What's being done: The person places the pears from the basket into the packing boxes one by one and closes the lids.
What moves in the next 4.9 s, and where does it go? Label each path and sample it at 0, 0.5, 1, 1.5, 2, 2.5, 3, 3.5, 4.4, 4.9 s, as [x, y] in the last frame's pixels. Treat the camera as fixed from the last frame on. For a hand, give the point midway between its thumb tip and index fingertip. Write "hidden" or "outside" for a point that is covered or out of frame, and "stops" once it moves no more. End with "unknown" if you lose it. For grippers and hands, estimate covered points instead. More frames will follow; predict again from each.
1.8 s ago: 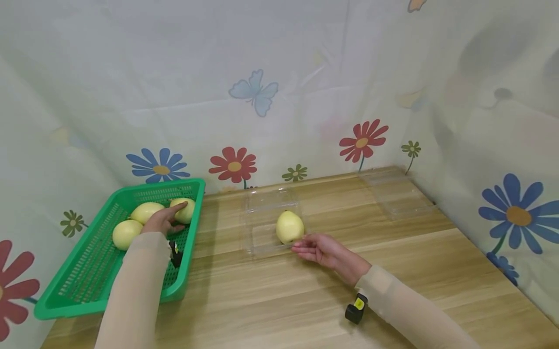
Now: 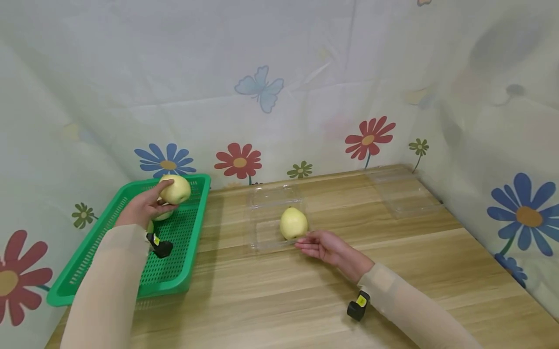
pale yellow pear: [175, 189] [174, 182] [177, 176] [189, 177] [204, 179] [228, 181] [241, 188] [253, 198] [264, 213] [267, 218]
left hand: [167, 183] [166, 176] [170, 171] [184, 171] [198, 173] [221, 177] [235, 183] [248, 192] [259, 208] [265, 214]

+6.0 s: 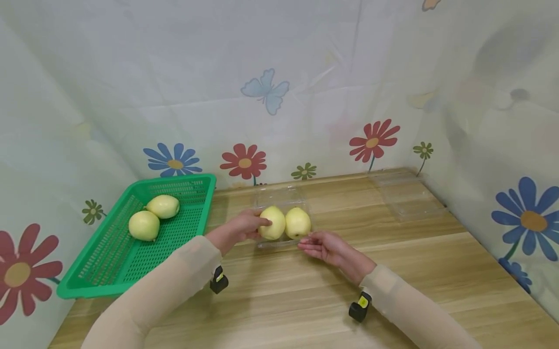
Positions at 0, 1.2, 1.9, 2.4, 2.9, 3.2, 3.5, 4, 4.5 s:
left hand: [266, 219] [266, 225] [256, 216] [255, 212] [242, 221] [239, 231] [240, 235] [249, 237] [252, 238]
right hand: [299, 235] [299, 235] [301, 236] [309, 237] [324, 225] [326, 207] [324, 198] [310, 194] [299, 200]

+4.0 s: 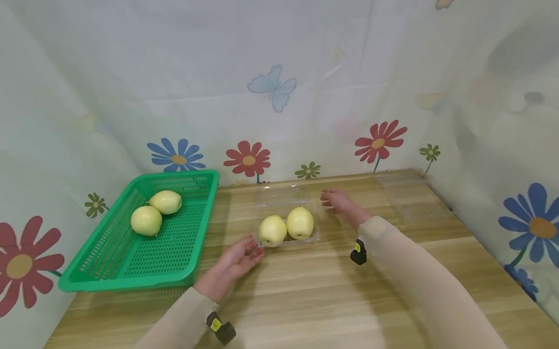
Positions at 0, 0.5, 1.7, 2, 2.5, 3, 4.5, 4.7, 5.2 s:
right hand: [314, 193] [302, 200] [301, 196] [301, 194] [301, 191] [301, 193] [308, 202] stops

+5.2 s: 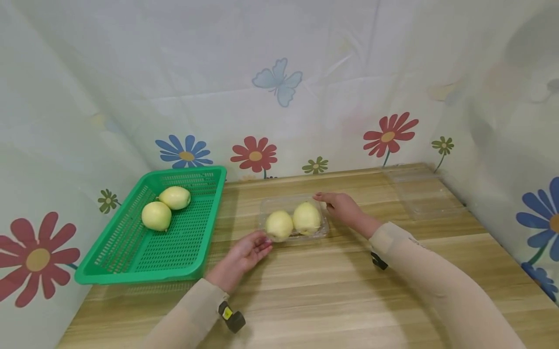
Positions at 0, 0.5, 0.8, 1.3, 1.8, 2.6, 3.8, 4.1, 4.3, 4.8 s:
left hand: [261, 233] [262, 232] [262, 233] [262, 233] [261, 232] [266, 217] stops
right hand: [315, 198] [315, 199] [315, 200] [315, 200] [315, 199] [332, 210] [316, 230] stops

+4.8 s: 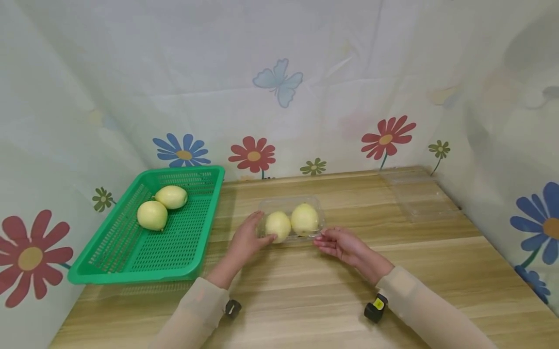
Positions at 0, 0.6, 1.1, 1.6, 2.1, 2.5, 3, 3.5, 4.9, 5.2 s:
pale yellow pear: [278, 227] [275, 223] [270, 222] [265, 218] [258, 213] [252, 208] [245, 201] [240, 197] stops
pale yellow pear: [305, 219] [302, 217] [297, 216] [292, 212] [284, 207] [277, 201] [270, 195] [264, 192] stops
clear plastic clamshell box: [292, 220] [289, 218] [284, 217] [278, 213] [271, 208] [264, 202] [258, 197] [252, 193] stops
left hand: [265, 222] [265, 233] [258, 243] [257, 248] [257, 252] [260, 254] [263, 253] [263, 257] stops
right hand: [313, 232] [309, 232] [305, 228] [298, 223] [291, 217] [284, 211] [274, 206] [268, 201] stops

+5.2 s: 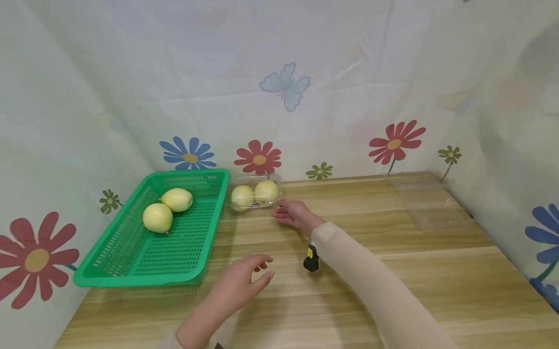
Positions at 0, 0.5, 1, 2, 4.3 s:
right hand: [272, 201] [283, 198] [299, 203] [353, 226] unknown

